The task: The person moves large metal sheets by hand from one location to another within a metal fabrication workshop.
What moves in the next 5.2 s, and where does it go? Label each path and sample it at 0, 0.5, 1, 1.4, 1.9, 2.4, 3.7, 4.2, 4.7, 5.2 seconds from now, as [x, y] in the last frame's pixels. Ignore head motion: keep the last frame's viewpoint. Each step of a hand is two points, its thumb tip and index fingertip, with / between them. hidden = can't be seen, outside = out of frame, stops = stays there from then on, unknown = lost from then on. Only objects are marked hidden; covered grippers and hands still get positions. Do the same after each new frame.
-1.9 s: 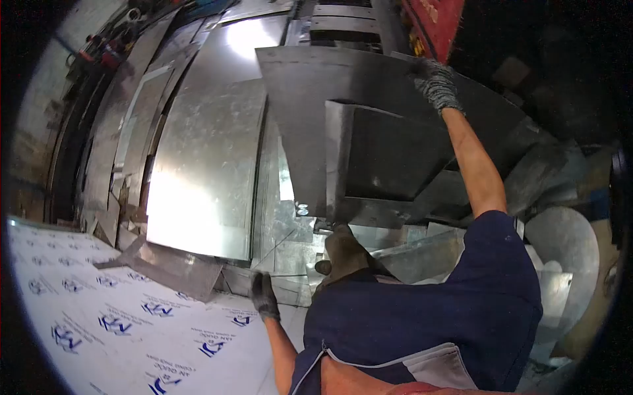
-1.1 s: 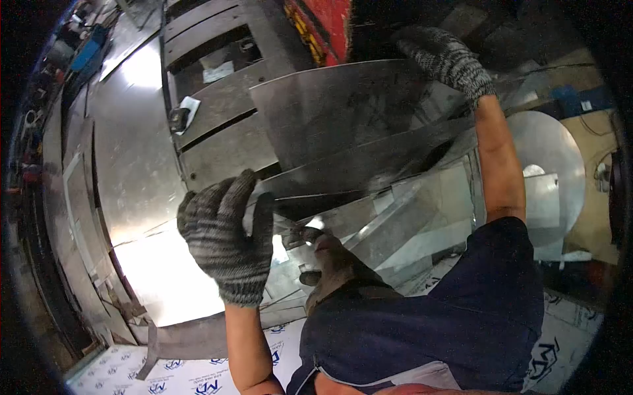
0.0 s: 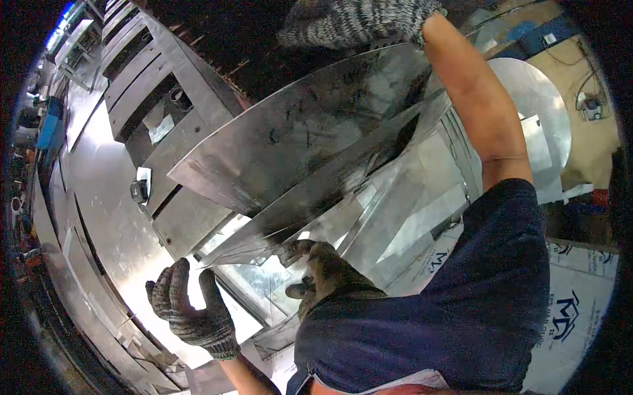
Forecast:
large dark metal sheet: [316, 193] [313, 192] [314, 189] [303, 176] [297, 197] [306, 200] [311, 230] [295, 236] [233, 222] [219, 243]
dark metal sheet with handwriting: [300, 133] [280, 151] [274, 154] [258, 147] [266, 174] [285, 167] [304, 159] [301, 141] [329, 157] [150, 185]
left hand: [198, 275]/[182, 263] [200, 275]/[180, 266] [200, 278]/[178, 269] [193, 281]/[169, 271] [207, 304]/[183, 296] [220, 314]/[197, 311] [234, 322]/[214, 314] [228, 316]/[206, 310] [185, 308]/[172, 297] [267, 374]/[265, 374]
right hand: [307, 36]/[296, 25] [285, 73]/[292, 57] [288, 95]/[281, 81] [283, 106]/[276, 88] [197, 181]/[185, 163] [233, 156]/[215, 139] [377, 78]/[366, 60] [374, 63]/[367, 51] [298, 77]/[282, 60] [174, 197]/[160, 204]

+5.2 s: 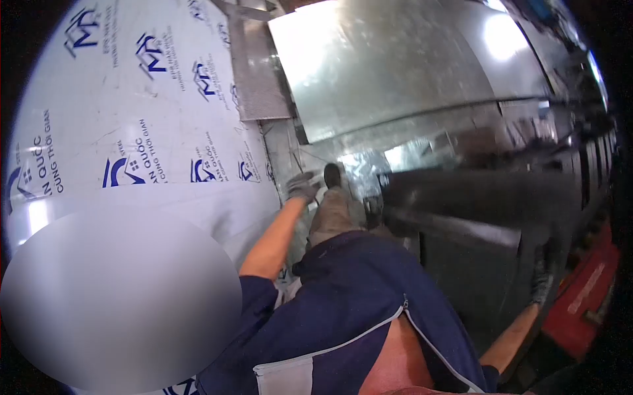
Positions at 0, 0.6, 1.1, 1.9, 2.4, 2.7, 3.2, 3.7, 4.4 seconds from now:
left hand: [321, 186]/[314, 175] [213, 179]/[218, 183] [219, 157]/[225, 163] [273, 17]/[272, 22] outside outside outside outside outside
right hand: [538, 263]/[542, 250] [483, 206]/[487, 203] [406, 107]/[408, 117] [402, 0]/[404, 12] outside outside outside outside outside

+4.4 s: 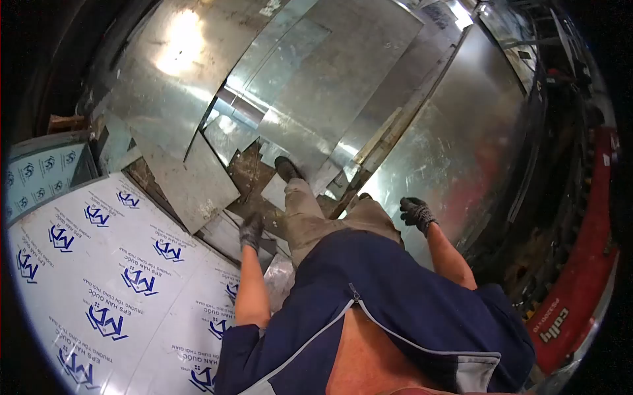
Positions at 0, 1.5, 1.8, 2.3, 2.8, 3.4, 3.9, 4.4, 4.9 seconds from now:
large notched steel sheet with folded end: [348, 71] [348, 71] [324, 103] [320, 89] [351, 64] outside outside outside outside
left hand: [261, 216]/[262, 217] [251, 123]/[255, 130] [251, 124]/[257, 124] [247, 118]/[250, 120] [248, 78]/[254, 81] unknown
right hand: [404, 200]/[402, 202] [317, 199]/[309, 207] [317, 208]/[311, 217] [330, 138]/[334, 145] [383, 148]/[382, 146] [542, 57]/[535, 48] unknown

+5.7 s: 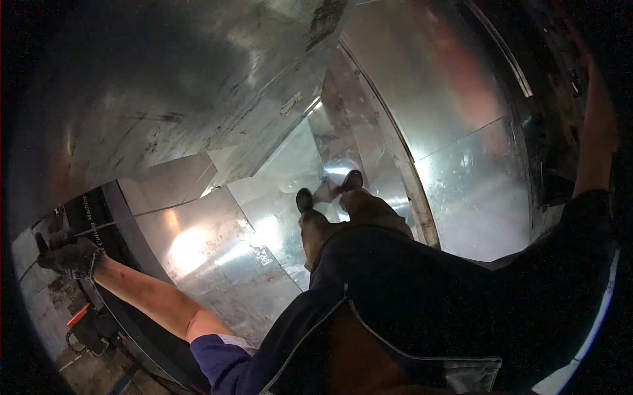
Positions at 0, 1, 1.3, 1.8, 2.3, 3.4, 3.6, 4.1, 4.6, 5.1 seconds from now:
large notched steel sheet with folded end: [213, 84] [490, 145] [428, 121] stops

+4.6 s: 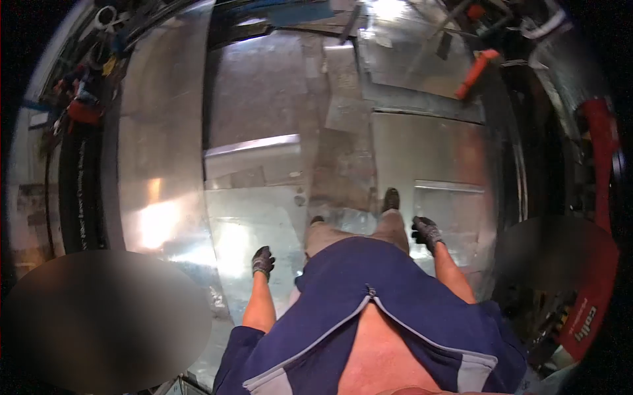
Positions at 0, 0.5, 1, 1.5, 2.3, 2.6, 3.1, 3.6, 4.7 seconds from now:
left hand: [267, 247]/[267, 246] [370, 208]/[360, 206] [371, 305]/[368, 302] [418, 322]/[416, 318] [394, 313]/[394, 311] [409, 300]/[406, 298] [437, 245]/[430, 246] [440, 201]/[428, 204] [410, 168]/[404, 176]
right hand: [417, 217]/[414, 222] [474, 206]/[473, 214] [460, 187]/[459, 189] [450, 230]/[451, 229] [468, 223]/[467, 223] [474, 205]/[473, 206] [494, 158]/[491, 163] [502, 160]/[499, 168] [467, 97]/[469, 105]

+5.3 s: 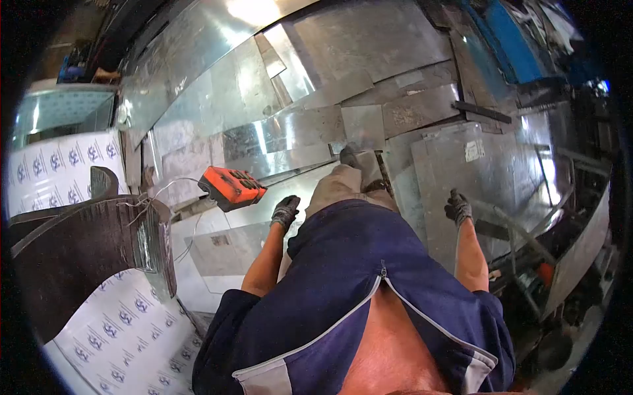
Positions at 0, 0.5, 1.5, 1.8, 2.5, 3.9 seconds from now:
long narrow steel strip: [262, 135] [262, 135] [262, 135] [262, 135] [262, 135] [275, 82]
left hand: [299, 199]/[298, 197] [286, 182]/[288, 181] [298, 107]/[296, 113] [299, 85]/[299, 91] [318, 121]/[324, 126] [330, 119]/[331, 122]
right hand: [454, 187]/[450, 195] [380, 142]/[380, 133] [379, 51]/[380, 54] [391, 60]/[388, 58] [342, 102]/[339, 98] [303, 50]/[304, 52]

